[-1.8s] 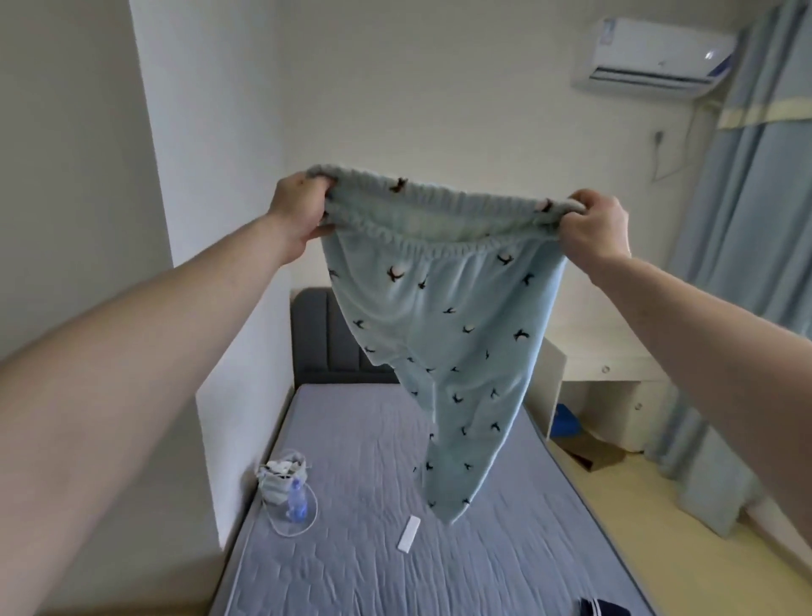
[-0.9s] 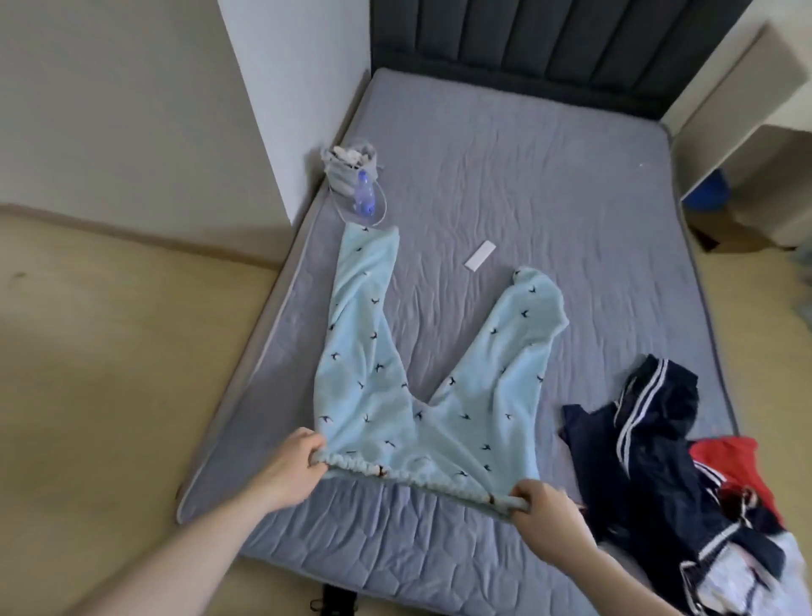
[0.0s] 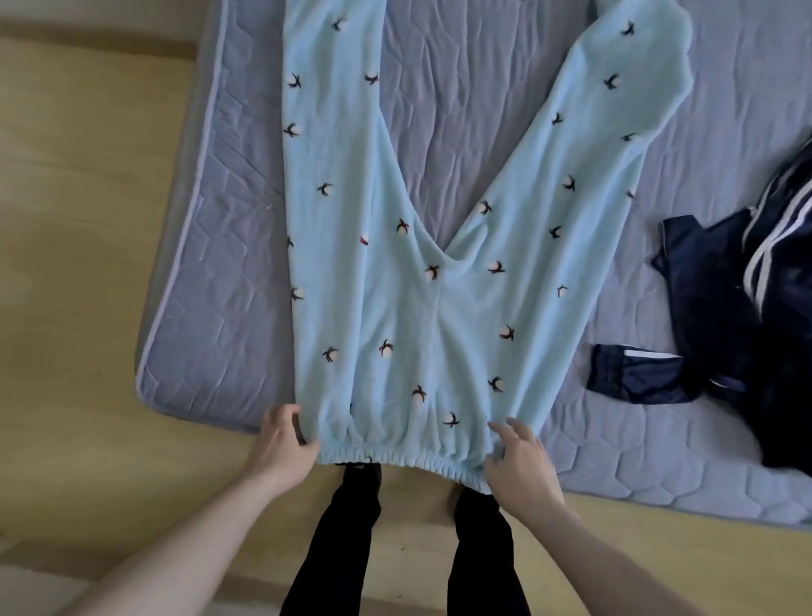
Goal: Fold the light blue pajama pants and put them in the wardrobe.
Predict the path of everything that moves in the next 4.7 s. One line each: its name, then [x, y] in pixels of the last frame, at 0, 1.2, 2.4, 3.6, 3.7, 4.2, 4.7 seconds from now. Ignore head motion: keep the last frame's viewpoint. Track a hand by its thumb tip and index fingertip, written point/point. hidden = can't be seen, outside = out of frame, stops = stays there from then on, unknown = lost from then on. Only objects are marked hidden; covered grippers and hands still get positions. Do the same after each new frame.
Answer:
light blue pajama pants: [434, 298] [517, 279] [553, 252] [546, 213] [556, 214] [560, 194] [568, 153]
left hand: [317, 439]/[301, 410] [534, 441]/[545, 416] [602, 243]/[600, 234] [419, 200]/[416, 187] [420, 201]/[415, 185] [454, 186]/[430, 194] [453, 230]/[415, 196]
right hand: [493, 456]/[492, 422] [578, 430]/[556, 403] [573, 389]/[562, 390] [601, 168]/[590, 180] [637, 176]/[622, 186] [524, 122]/[554, 73] outside/[605, 21]

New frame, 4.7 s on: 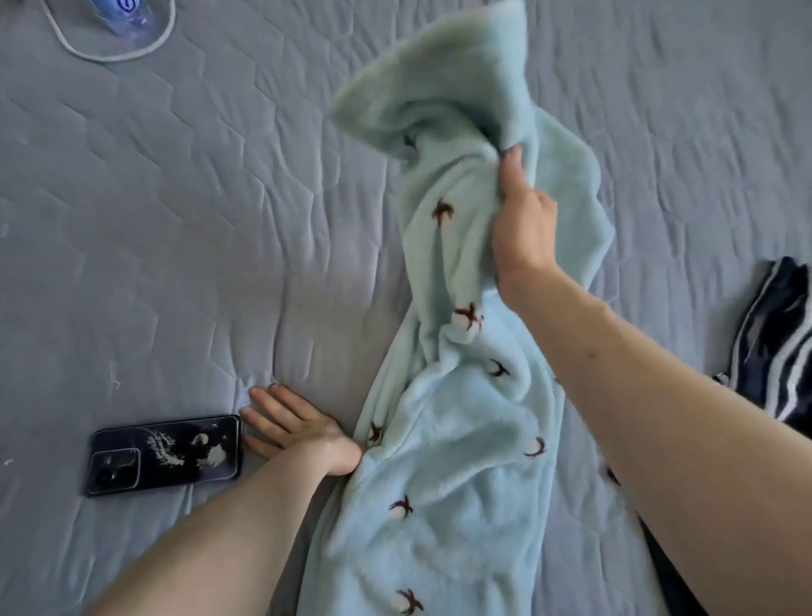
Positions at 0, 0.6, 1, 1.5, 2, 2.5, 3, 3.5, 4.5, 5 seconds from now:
light blue pajama pants: [457, 368] [478, 378] [478, 383] [473, 397] [460, 442] [446, 482] [444, 512] [449, 531] outside outside
left hand: [338, 427]/[277, 387] [310, 415]/[274, 390] [316, 413]/[266, 388] [305, 414]/[266, 388] [358, 424]/[278, 389] [327, 498]/[276, 412] outside outside outside outside
right hand: [507, 148]/[476, 187] [580, 255]/[570, 264] [584, 330]/[566, 344] [565, 297]/[549, 313] [473, 380]/[489, 369] [423, 431]/[417, 398] outside outside outside outside

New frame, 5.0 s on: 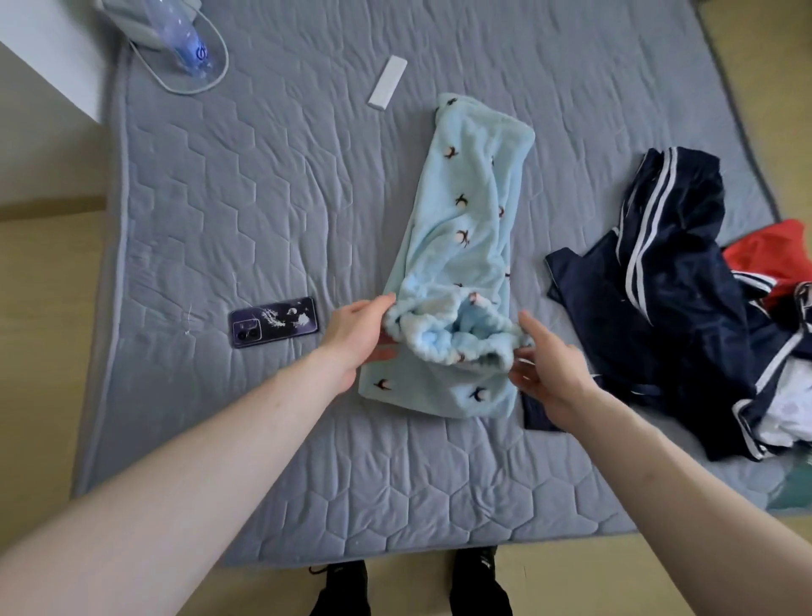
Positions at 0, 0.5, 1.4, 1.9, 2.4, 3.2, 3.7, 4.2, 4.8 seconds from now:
light blue pajama pants: [454, 286] [452, 262] [446, 298] [438, 419] [436, 433] [459, 327] [463, 325] [446, 411] [446, 425]
left hand: [394, 297]/[401, 313] [383, 320]/[361, 309] [399, 392]/[387, 395] [381, 576]/[363, 567] [373, 524]/[349, 482] [415, 260]/[410, 279] [431, 356]/[421, 350] [485, 517]/[474, 496] [436, 396]/[411, 369]
right hand: [517, 312]/[507, 335] [487, 338]/[516, 330] [474, 387]/[485, 393] [465, 564]/[480, 572] [485, 543]/[514, 514] [541, 295]/[523, 319] [477, 375]/[490, 399] [509, 407]/[541, 408] [484, 428]/[507, 422]

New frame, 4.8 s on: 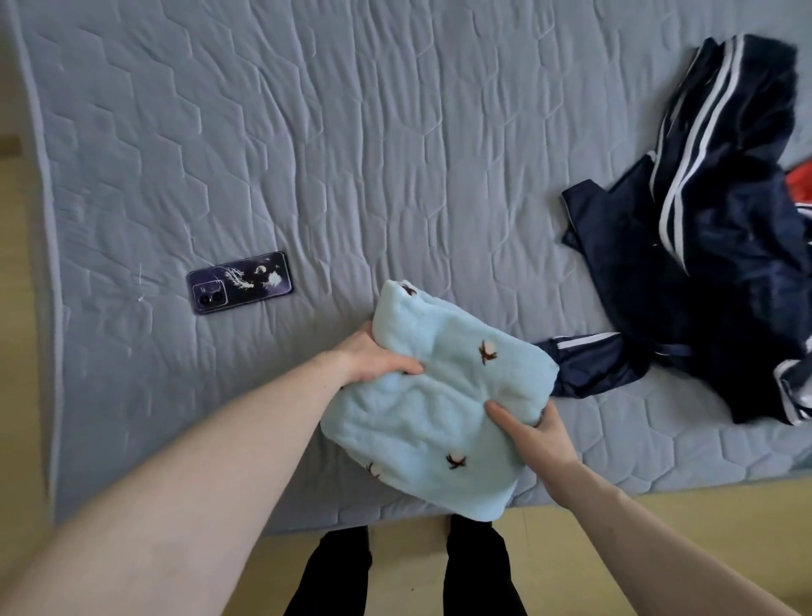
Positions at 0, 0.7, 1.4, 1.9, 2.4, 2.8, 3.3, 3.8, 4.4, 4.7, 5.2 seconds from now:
left hand: [428, 371]/[401, 335] outside unknown
right hand: [485, 405]/[512, 392] outside/[434, 563] unknown

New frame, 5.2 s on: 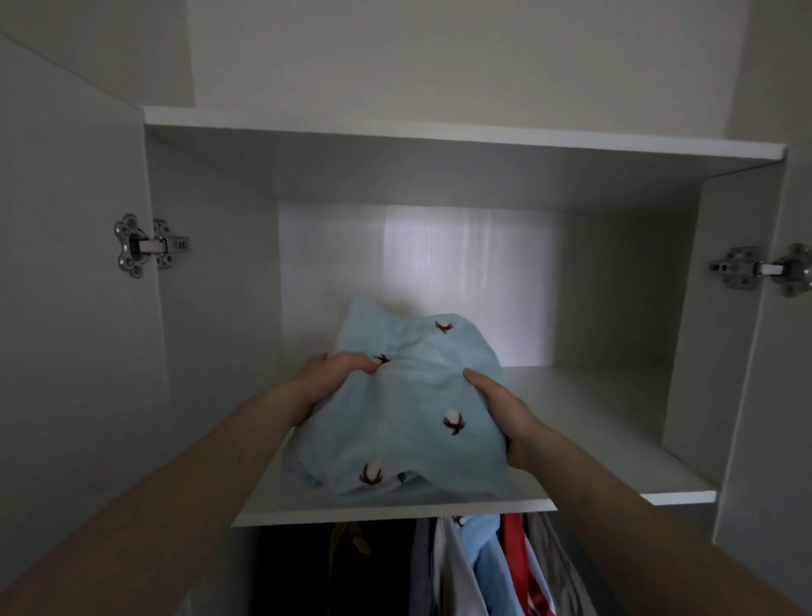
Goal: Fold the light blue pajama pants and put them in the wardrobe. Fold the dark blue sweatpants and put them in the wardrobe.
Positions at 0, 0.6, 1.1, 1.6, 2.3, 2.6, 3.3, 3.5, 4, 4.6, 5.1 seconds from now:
light blue pajama pants: [406, 406] [391, 425] [376, 409] [352, 378] [340, 359] [339, 358] [337, 364] [337, 364] [337, 364] hidden hidden
left hand: [382, 366]/[368, 369] [367, 373]/[340, 352] [378, 462]/[363, 415] [356, 420]/[336, 386] [341, 393]/[325, 367] [340, 391]/[323, 366] [367, 451]/[346, 428] [383, 477]/[359, 450] [431, 554]/[428, 504] unknown
right hand: [460, 374]/[454, 390] [461, 398]/[477, 370] [422, 446]/[422, 405] [372, 427]/[388, 379] [356, 399]/[370, 359] [354, 398]/[369, 358] [390, 442]/[394, 415] [413, 475]/[413, 443] [495, 576]/[496, 517] unknown

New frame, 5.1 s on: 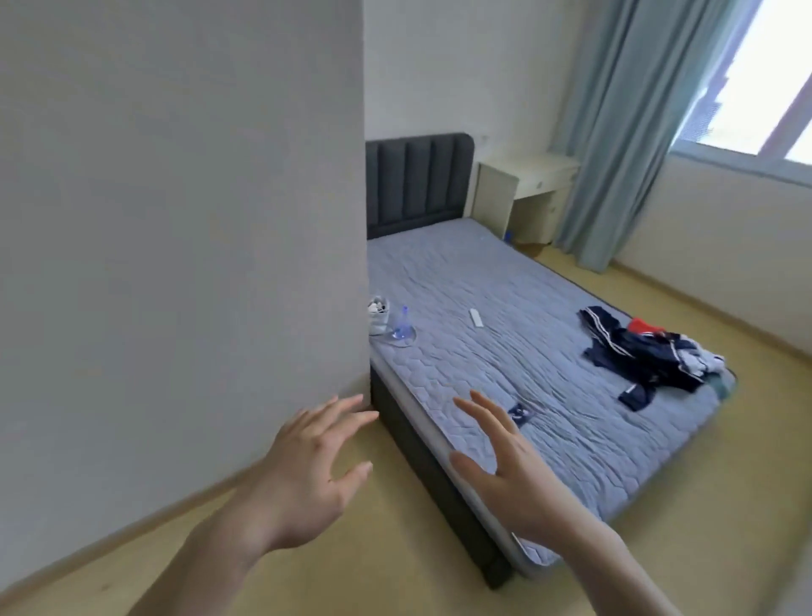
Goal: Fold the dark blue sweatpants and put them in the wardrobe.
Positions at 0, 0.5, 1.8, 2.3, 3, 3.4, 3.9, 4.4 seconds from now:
dark blue sweatpants with white stripes: [624, 343] [624, 343] [624, 343] [624, 343] [624, 343] [633, 341] [690, 323] [702, 341]
left hand: [371, 454]/[379, 405] [560, 373]/[570, 346] [715, 312]/[710, 301] [708, 295]/[699, 290] [670, 330]/[663, 326] [671, 342]/[662, 340] [714, 320]/[694, 313] [729, 300]/[730, 302]
right hand: [450, 448]/[453, 394] [643, 393]/[654, 359] [802, 322]/[795, 310] [770, 324]/[760, 318] [687, 359]/[678, 355] [679, 355]/[675, 355] [715, 286]/[712, 284] [744, 273]/[736, 273]

